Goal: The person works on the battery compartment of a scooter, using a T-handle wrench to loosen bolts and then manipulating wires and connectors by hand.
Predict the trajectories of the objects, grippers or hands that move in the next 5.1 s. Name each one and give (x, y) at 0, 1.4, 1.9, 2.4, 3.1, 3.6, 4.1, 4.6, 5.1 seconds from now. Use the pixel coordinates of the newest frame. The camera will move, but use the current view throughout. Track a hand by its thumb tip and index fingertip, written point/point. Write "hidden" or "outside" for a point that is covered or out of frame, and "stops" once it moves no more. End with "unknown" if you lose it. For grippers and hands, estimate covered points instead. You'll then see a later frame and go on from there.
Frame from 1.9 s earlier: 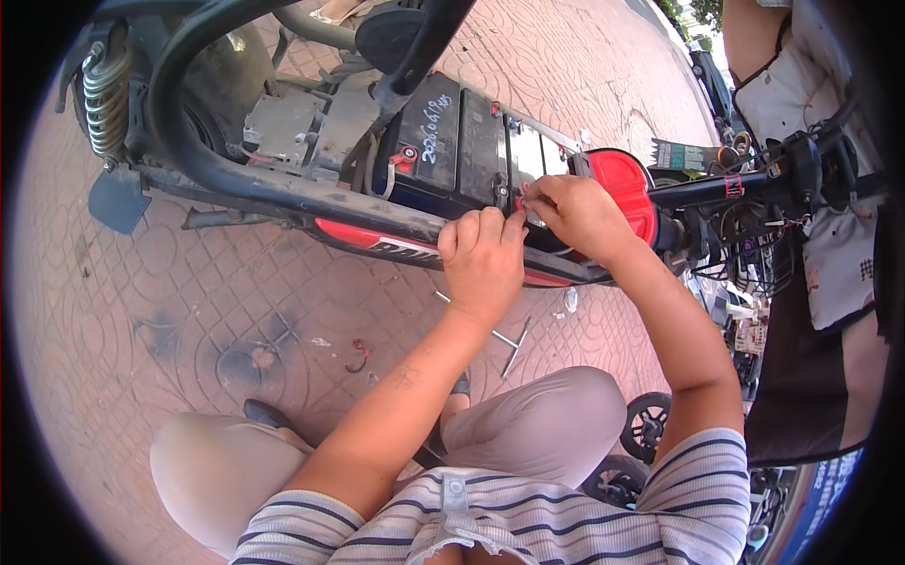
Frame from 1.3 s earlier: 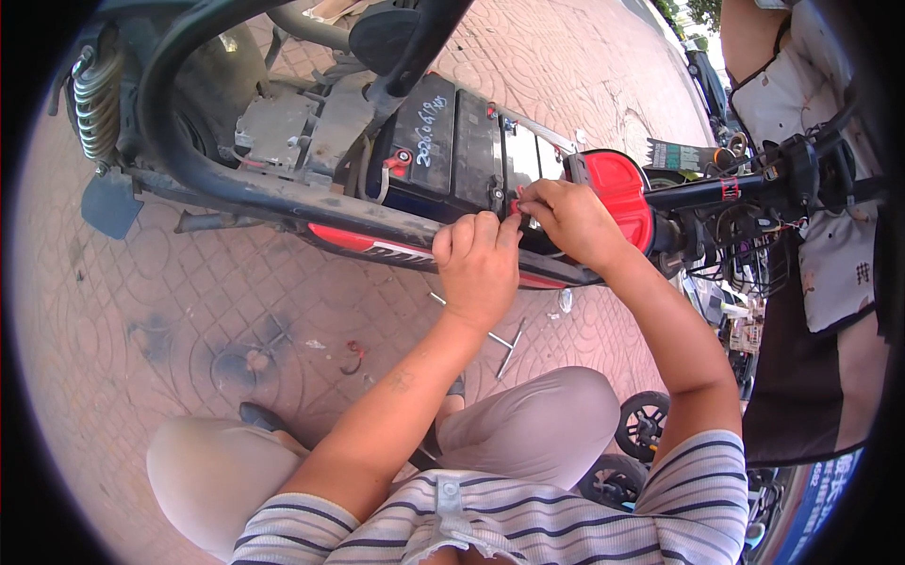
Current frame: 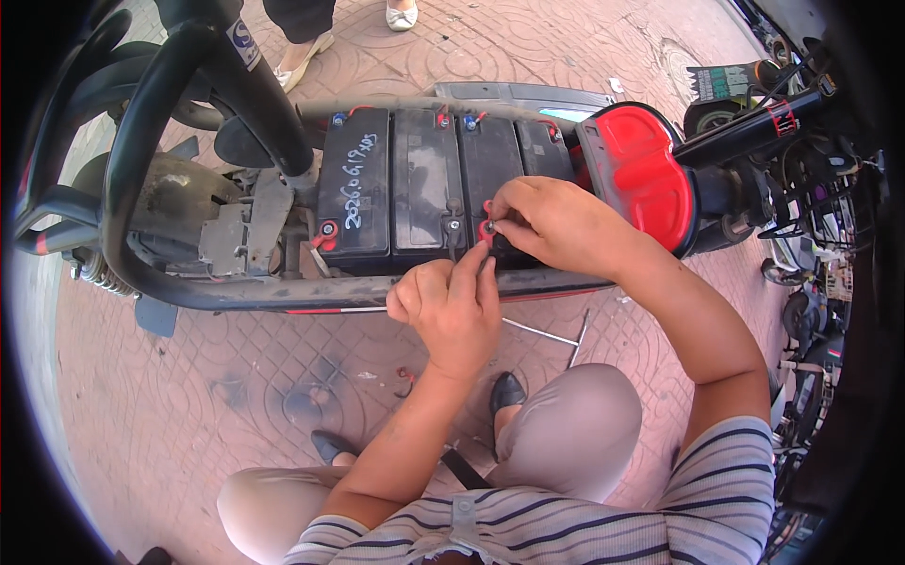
small silver terminal bolt: (491, 226) (490, 230) (482, 232) (473, 240) (462, 243) stops
left hand: (489, 265)/(483, 248) (496, 249)/(482, 264) (496, 248)/(483, 263) (499, 246)/(487, 261) stops

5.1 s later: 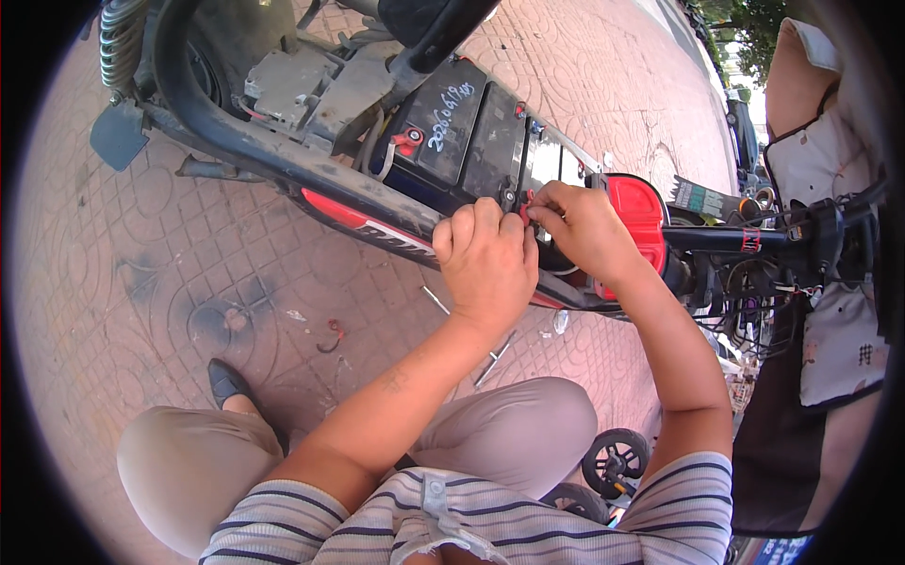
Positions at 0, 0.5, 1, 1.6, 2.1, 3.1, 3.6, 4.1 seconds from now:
metal T-handle wrench: (489, 353) (489, 353) (489, 353) (489, 353) (489, 353) (470, 334) (463, 336) (643, 374)
left hand: (531, 232)/(515, 237) (530, 232)/(514, 236) (529, 231)/(516, 227) (528, 231)/(520, 226) (528, 229)/(521, 225) (524, 226)/(519, 220) (515, 226)/(510, 217) (526, 230)/(521, 222)
right hand: (537, 210)/(547, 208) (547, 213)/(556, 207) (539, 209)/(545, 202) (539, 210)/(546, 209) (538, 210)/(542, 200) (496, 345)/(507, 349) (514, 353)/(512, 353) (699, 401)/(705, 393)

